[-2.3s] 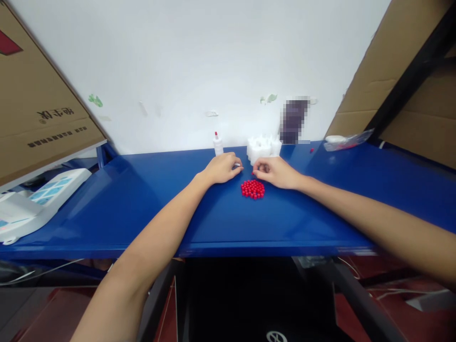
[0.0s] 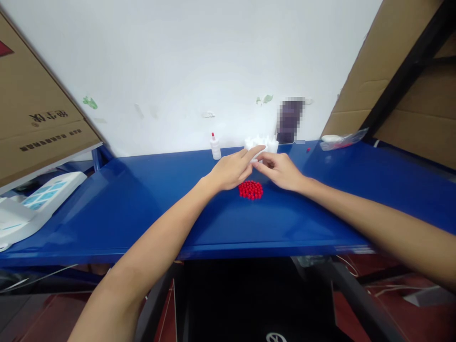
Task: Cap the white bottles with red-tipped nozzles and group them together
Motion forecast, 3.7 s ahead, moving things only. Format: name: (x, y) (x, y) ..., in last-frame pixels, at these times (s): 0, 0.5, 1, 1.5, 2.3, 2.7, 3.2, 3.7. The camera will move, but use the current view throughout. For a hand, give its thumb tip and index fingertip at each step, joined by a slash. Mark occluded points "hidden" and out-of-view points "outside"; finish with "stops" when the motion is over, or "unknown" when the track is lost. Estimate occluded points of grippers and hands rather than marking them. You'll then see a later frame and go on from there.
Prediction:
small white plastic bottle: (255, 160) (284, 145) (278, 146) hidden hidden hidden hidden hidden
small white plastic bottle: hidden (261, 166) (261, 166) (265, 164) (266, 167) (269, 163) (293, 137) (280, 146)
left hand: (252, 165)/(263, 148) (234, 159)/(233, 168) (240, 164)/(240, 170) (242, 165)/(244, 169) (262, 166)/(262, 174) (264, 165)/(262, 174) (261, 168)/(244, 180) (236, 172)/(234, 172)
right hand: (253, 164)/(254, 169) (290, 140)/(290, 145) (275, 148)/(277, 152) (263, 170)/(261, 165) (260, 173)/(265, 168) (260, 168)/(266, 166) (287, 138)/(283, 124) (280, 145)/(276, 142)

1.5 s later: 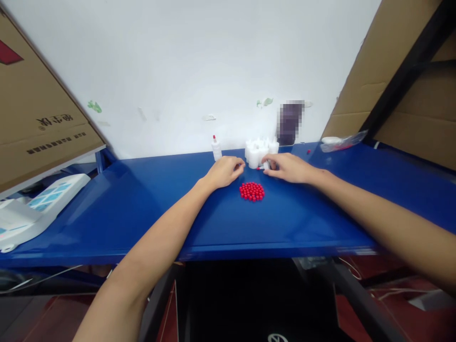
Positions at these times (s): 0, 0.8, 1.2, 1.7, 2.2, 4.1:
small white plastic bottle: (266, 166) (267, 169) (269, 165) (293, 139) (280, 148) hidden
left hand: (243, 167)/(245, 170) (263, 168)/(262, 176) (264, 167)/(262, 176) (262, 170)/(245, 182) (237, 174)/(235, 174) (237, 183)/(242, 185)
right hand: (264, 172)/(261, 167) (260, 174)/(265, 170) (260, 170)/(266, 168) (287, 141)/(283, 126) (280, 147)/(276, 144) (276, 156)/(262, 153)

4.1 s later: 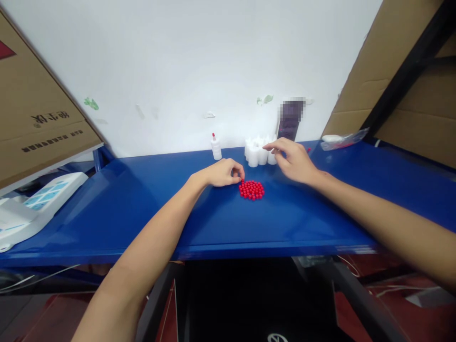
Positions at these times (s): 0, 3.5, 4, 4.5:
small white plastic bottle: hidden (234, 170) (235, 169) (243, 162)
left hand: (238, 182)/(242, 183) (238, 166)/(236, 169) (238, 162)/(236, 169) (242, 162)/(241, 162)

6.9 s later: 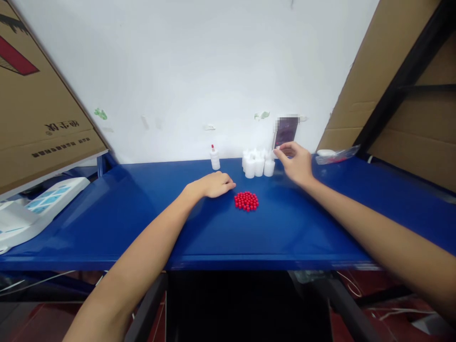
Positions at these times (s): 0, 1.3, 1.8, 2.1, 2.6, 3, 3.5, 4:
white squeeze bottle with nozzle: (214, 160) (214, 160) (214, 160) (214, 160) (216, 159) (215, 165) (211, 168) (217, 163)
small red tip cap: (212, 146) (212, 146) (212, 146) (212, 146) (220, 151) (213, 150) (207, 152) (221, 153)
left hand: (236, 186)/(225, 193) (228, 196)/(232, 199) (224, 174)/(226, 175) (212, 165)/(211, 156) (223, 159)/(220, 154) (217, 157)/(216, 155) (213, 156)/(212, 158) (221, 159)/(222, 157)
right hand: (275, 151)/(279, 151) (266, 165)/(268, 174) (257, 176)/(271, 183) (254, 180)/(265, 189) (253, 175)/(260, 191) (255, 173)/(262, 188) (254, 175)/(265, 188) (254, 176)/(267, 187)

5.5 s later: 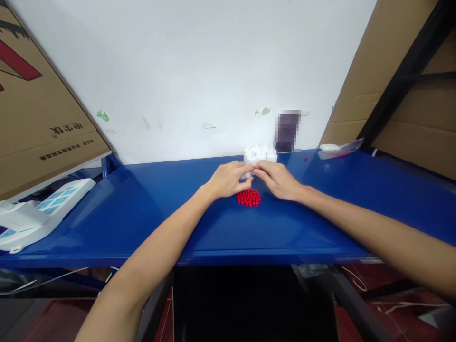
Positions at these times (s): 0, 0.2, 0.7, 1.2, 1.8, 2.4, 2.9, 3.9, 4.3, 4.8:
white squeeze bottle with nozzle: (244, 176) (239, 170) (235, 172) (237, 172) (243, 178) (242, 173) (239, 177) stops
left hand: (249, 179)/(252, 174) (241, 174)/(249, 164) (238, 174)/(243, 165) (240, 176)/(244, 168) (246, 180)/(251, 171) (246, 177)/(248, 165) (247, 179)/(247, 170) (244, 179)/(245, 172) stops
right hand: (255, 169)/(262, 178) (256, 170)/(266, 180) (257, 182)/(253, 183) (263, 184)/(254, 187) (260, 189)/(259, 191) (258, 178)/(250, 173) (258, 176)/(245, 171) (261, 175)/(250, 169) (260, 177)/(250, 172) (259, 176)/(248, 168)

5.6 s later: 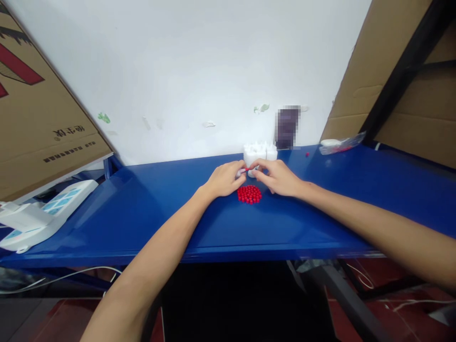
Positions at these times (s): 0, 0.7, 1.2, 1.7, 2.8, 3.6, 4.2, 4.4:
right hand: (252, 172)/(249, 173) (249, 173)/(255, 180) (256, 168)/(266, 178) (255, 176)/(262, 183) (259, 184)/(261, 184) (263, 184)/(260, 185) (261, 185)/(261, 189) (261, 184)/(260, 190)

